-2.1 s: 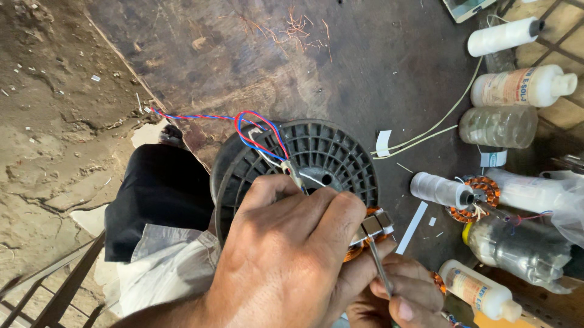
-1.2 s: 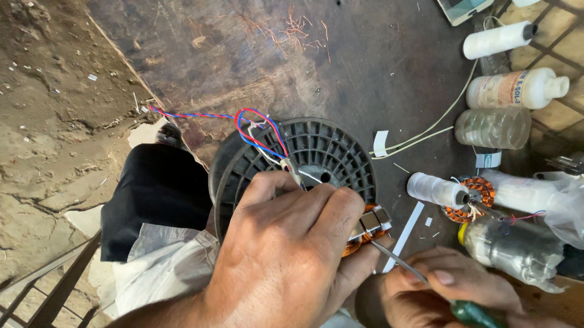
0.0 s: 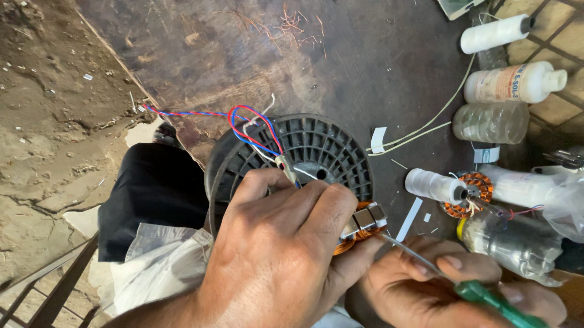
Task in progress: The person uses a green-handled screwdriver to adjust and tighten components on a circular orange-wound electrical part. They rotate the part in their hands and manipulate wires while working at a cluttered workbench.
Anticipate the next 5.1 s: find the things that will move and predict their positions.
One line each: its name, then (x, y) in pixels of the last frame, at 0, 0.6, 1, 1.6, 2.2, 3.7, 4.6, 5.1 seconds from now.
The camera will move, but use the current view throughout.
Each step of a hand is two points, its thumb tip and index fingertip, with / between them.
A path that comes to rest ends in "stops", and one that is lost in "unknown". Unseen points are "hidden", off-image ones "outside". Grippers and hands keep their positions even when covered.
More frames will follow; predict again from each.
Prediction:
green-handled screwdriver: (462, 288) (442, 215) (470, 271) (418, 268) (404, 283) (392, 327) outside outside
orange-wound stator with shaft and red and blue wires: (325, 233) (325, 232) (325, 234) (322, 230) (327, 238) (348, 295) (353, 291) (353, 292)
left hand: (370, 246)/(346, 212) (373, 245)/(342, 212) (376, 243)/(345, 216) (365, 244)/(342, 206) (359, 259)/(357, 199) outside/(380, 326) outside/(387, 310) outside/(396, 323)
right hand: (498, 296)/(488, 264) (499, 222)/(456, 211) (532, 286)/(504, 248) (385, 267)/(380, 226) (365, 269)/(370, 240) (360, 309)/(381, 302) outside outside

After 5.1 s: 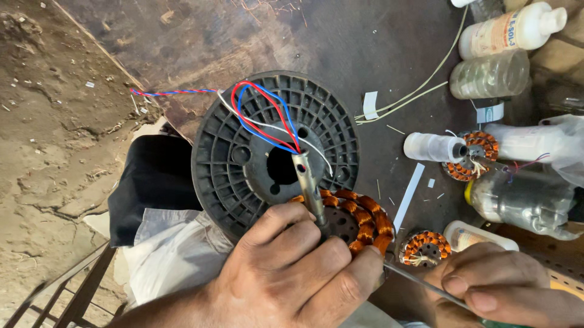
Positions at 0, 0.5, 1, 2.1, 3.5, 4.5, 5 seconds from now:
green-handled screwdriver: (480, 319) (483, 327) outside (482, 294) (441, 300) (406, 239) (404, 212)
orange-wound stator with shaft and red and blue wires: (334, 233) (334, 232) (336, 234) (337, 237) (331, 245) (333, 209) (329, 179)
left hand: (348, 294)/(375, 254) (351, 287)/(374, 253) (350, 291)/(374, 252) (361, 281)/(392, 274) (337, 257)/(333, 236) (345, 194)/(318, 165) (339, 192)/(346, 175)
right hand: (466, 295)/(486, 284) (560, 320)/(489, 307) outside/(466, 315) outside/(512, 261) (446, 316)/(412, 282) (408, 239)/(379, 212) (382, 208)/(369, 161)

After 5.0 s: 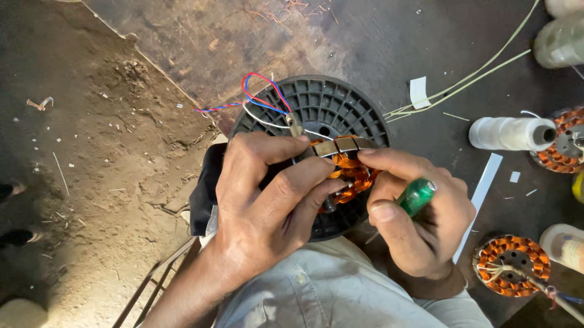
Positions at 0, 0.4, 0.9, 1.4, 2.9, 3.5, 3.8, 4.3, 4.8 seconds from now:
green-handled screwdriver: (407, 204) (407, 196) hidden hidden outside outside outside outside outside
orange-wound stator with shaft and red and blue wires: (324, 169) (328, 164) (332, 171) (322, 186) (354, 316) outside outside outside outside
left hand: (336, 182)/(326, 164) (335, 185)/(337, 167) (336, 184)/(327, 173) (325, 184)/(308, 175) (355, 304)/(328, 250) outside/(330, 311) outside/(328, 303) outside/(316, 286) (338, 325)/(315, 278)
right hand: (379, 199)/(373, 153) (369, 194)/(371, 155) (396, 304)/(384, 279) (388, 319)/(411, 317) outside outside outside outside outside

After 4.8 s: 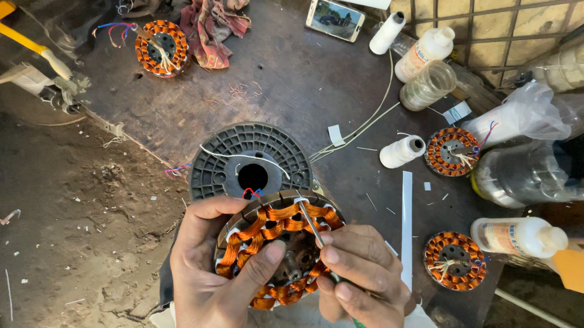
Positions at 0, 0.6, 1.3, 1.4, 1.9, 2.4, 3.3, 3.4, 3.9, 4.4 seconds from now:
green-handled screwdriver: (339, 279) (360, 281) (378, 228) (378, 222) (409, 240) (414, 255) (351, 212) (340, 211) (409, 232) (380, 249)
orange-wound stator with shaft and red and blue wires: (281, 251) (281, 248) (263, 198) (265, 202) (273, 226) (274, 238) (275, 239) (275, 234) (272, 236) (275, 241)
left hand: (275, 246)/(249, 207) (274, 243)/(247, 205) (264, 197)/(245, 172) (266, 201)/(248, 175) (273, 223)/(251, 188) (274, 233)/(250, 194) (275, 237)/(255, 200) stops
right hand: (316, 278)/(344, 282) (348, 288)/(382, 285) (380, 243)/(400, 222) (383, 238)/(399, 214) (457, 277)/(437, 231) (463, 309)/(446, 247) (344, 223)/(335, 199) (334, 223)/(329, 195) (403, 238)/(423, 222) (369, 265)/(402, 243)

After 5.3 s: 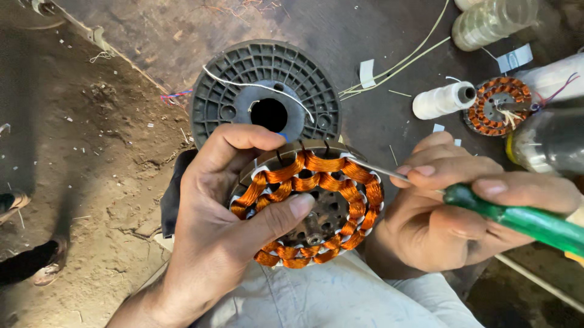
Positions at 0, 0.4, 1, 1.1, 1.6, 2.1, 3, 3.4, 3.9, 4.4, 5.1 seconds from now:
green-handled screwdriver: (464, 197) (466, 157) (442, 249) (444, 249) (479, 178) (486, 211) (490, 208) (492, 217) (406, 166) (384, 151) (379, 166)
orange-wound stator with shaft and red and blue wires: (307, 205) (315, 208) (318, 205) (317, 206) (317, 210) (319, 202) (319, 206) (318, 210) (310, 219) (299, 186) (286, 168)
left hand: (305, 204)/(283, 144) (311, 207)/(290, 147) (316, 205)/(293, 146) (316, 205)/(293, 146) (313, 212)/(292, 158) (322, 214)/(298, 161) (324, 229)/(301, 191) (325, 232)/(304, 194) (316, 228)/(302, 209) (299, 205)/(300, 192) (283, 207)/(298, 178)
right hand: (476, 228)/(499, 187) (495, 191)/(493, 156) (425, 278)/(470, 244) (426, 278)/(479, 243) (517, 216)/(494, 172) (525, 245)/(511, 194) (532, 238)/(499, 201) (539, 248)/(512, 206) (362, 197)/(358, 166) (355, 180)/(345, 174) (322, 166)/(330, 164)

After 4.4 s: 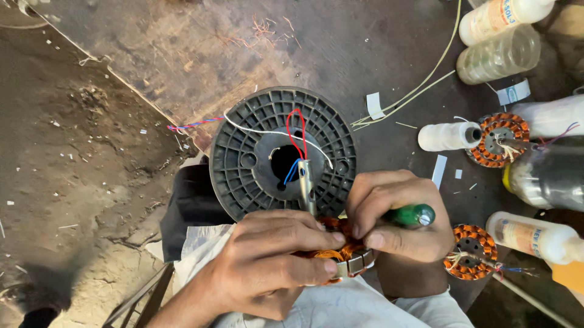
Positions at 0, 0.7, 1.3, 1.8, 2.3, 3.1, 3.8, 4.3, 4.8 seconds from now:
green-handled screwdriver: (405, 215) (406, 243) (412, 225) (413, 235) (416, 245) (419, 249) (417, 241) (415, 219) (396, 230)
orange-wound stator with shaft and red and blue wires: (321, 249) (310, 234) (312, 246) (315, 245) (316, 244) (321, 238) (324, 240) (326, 241) (299, 213)
left hand: (321, 269)/(328, 267) (309, 278)/(328, 256) (314, 267)/(332, 266) (316, 264)/(334, 262) (321, 270)/(338, 265) (315, 290)/(333, 265) (305, 313)/(336, 270) (315, 294)/(340, 268) (283, 224)/(291, 197)
right hand: (377, 245)/(364, 232) (346, 233)/(353, 230) (369, 248)/(361, 232) (372, 258)/(354, 246) (370, 253)/(356, 245) (365, 248)/(355, 248) (366, 256)/(359, 248) (377, 224)/(368, 222) (360, 237)/(352, 215)

